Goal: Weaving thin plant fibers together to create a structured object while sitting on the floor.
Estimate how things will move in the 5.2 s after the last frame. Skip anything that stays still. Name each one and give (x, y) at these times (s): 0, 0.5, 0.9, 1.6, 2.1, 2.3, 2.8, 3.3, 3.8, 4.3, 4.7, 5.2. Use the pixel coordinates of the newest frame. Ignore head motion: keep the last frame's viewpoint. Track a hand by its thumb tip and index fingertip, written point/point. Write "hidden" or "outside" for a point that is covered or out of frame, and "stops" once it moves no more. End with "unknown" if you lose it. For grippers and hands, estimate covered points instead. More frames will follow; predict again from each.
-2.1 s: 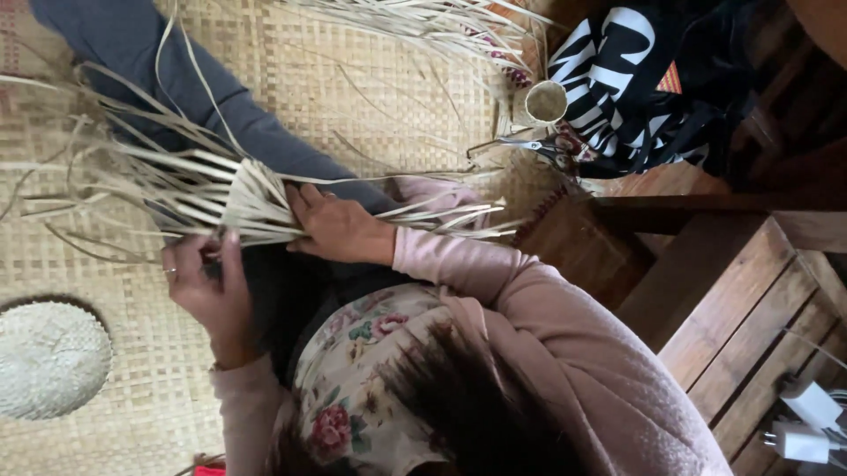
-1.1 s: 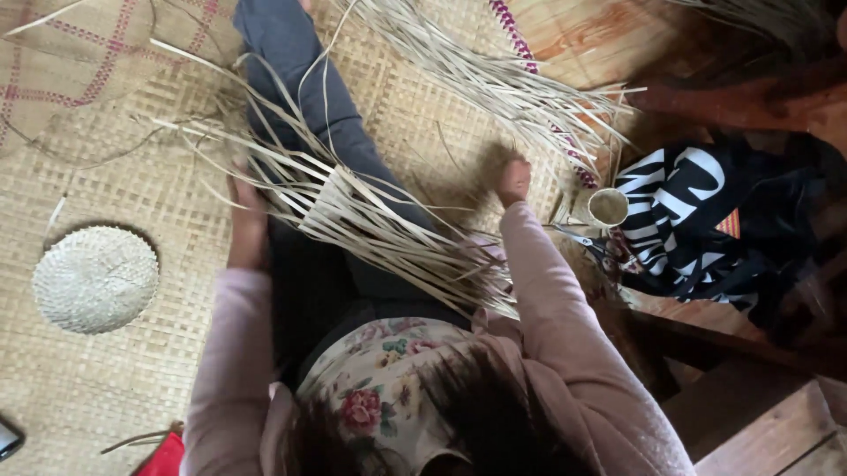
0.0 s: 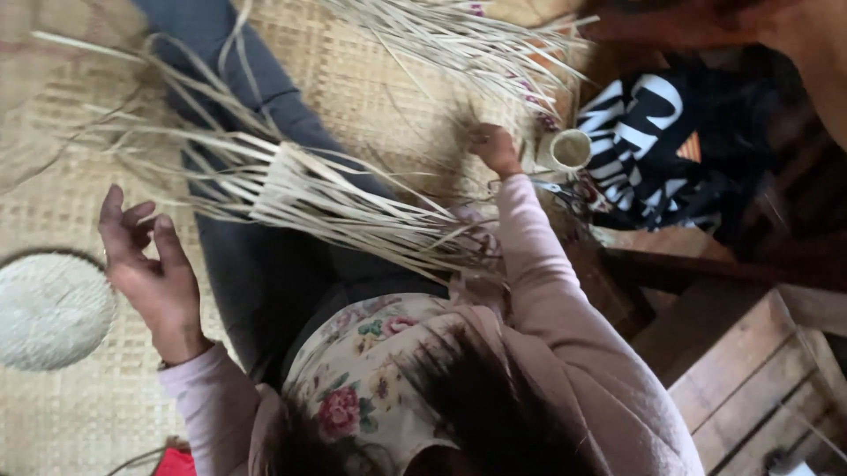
single pale fiber strip: hidden hidden hidden (459, 191) (423, 166) (316, 240) (318, 292) (139, 220) (50, 175) (94, 189) (402, 218) (277, 95)
left hand: (163, 226)/(115, 191) (180, 214)/(165, 187) (189, 215)/(176, 188) (441, 172)/(451, 180) (433, 184)/(442, 187) (391, 223)/(398, 207) (208, 386)/(253, 341) (19, 354)/(32, 351) outside (9, 338)/outside (410, 246)/(421, 235) (347, 267)/(331, 212)
right hand: (474, 144)/(473, 131) (501, 129)/(502, 119) (512, 124)/(513, 119) (470, 194)/(465, 187) (438, 247)/(424, 251) (399, 190)/(385, 200) (524, 78)/(511, 79) (371, 86)/(365, 75) (453, 91)/(448, 91) (415, 128)/(412, 114) (519, 201)/(501, 171) (385, 164)/(385, 156)

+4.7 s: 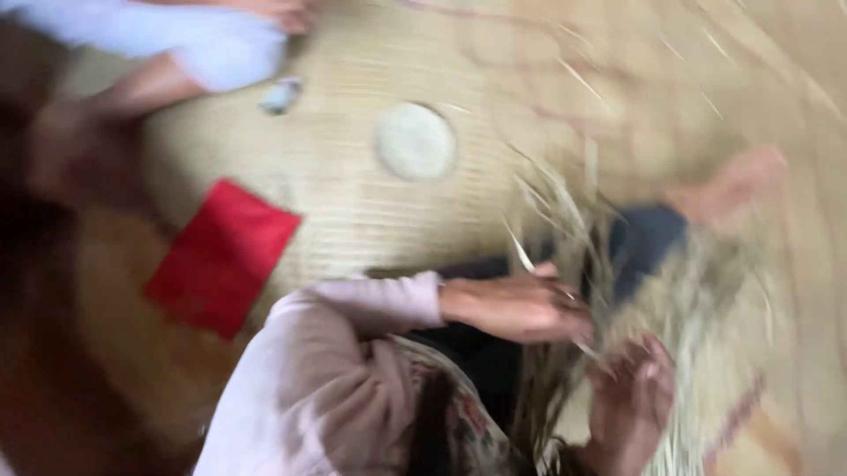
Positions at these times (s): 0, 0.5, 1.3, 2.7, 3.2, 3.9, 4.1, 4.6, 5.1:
partly woven fiber piece: (553, 354) (553, 354) (553, 354) (553, 354) (553, 354) (478, 229) (478, 229) (469, 234) (475, 236)
single pale fiber strip: (556, 311) (538, 176) (423, 165) (494, 182) (502, 206) (461, 216) (415, 214) (407, 213) (451, 216)
left hand: (566, 334)/(579, 333) (514, 310)/(524, 267) (407, 85)/(446, 79) (513, 119)/(507, 125) (485, 204)/(494, 195) (459, 217)/(455, 210) (466, 223)/(471, 195) (479, 210)/(475, 204) (450, 220)/(448, 212)
right hand: (649, 370)/(641, 339) (560, 267)/(567, 263) (459, 327)/(455, 322) (519, 209)/(520, 208) (499, 212)/(501, 210) (492, 209)/(492, 207) (489, 213)/(495, 207) (483, 218)/(491, 214) (471, 219)/(472, 217)

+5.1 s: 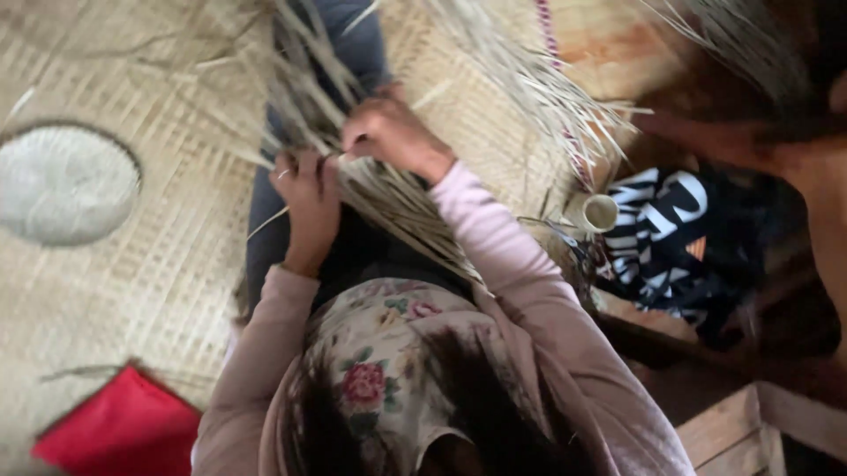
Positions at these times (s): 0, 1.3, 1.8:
partly woven fiber piece: (355, 175) (372, 162) (382, 159)
single pale fiber strip: (331, 161) (398, 147) (394, 140)
left hand: (332, 166)/(325, 158) (377, 159)/(368, 163) (378, 151)/(376, 147)
right hand: (355, 152)/(352, 151) (399, 24)/outside (410, 122)/(407, 121)

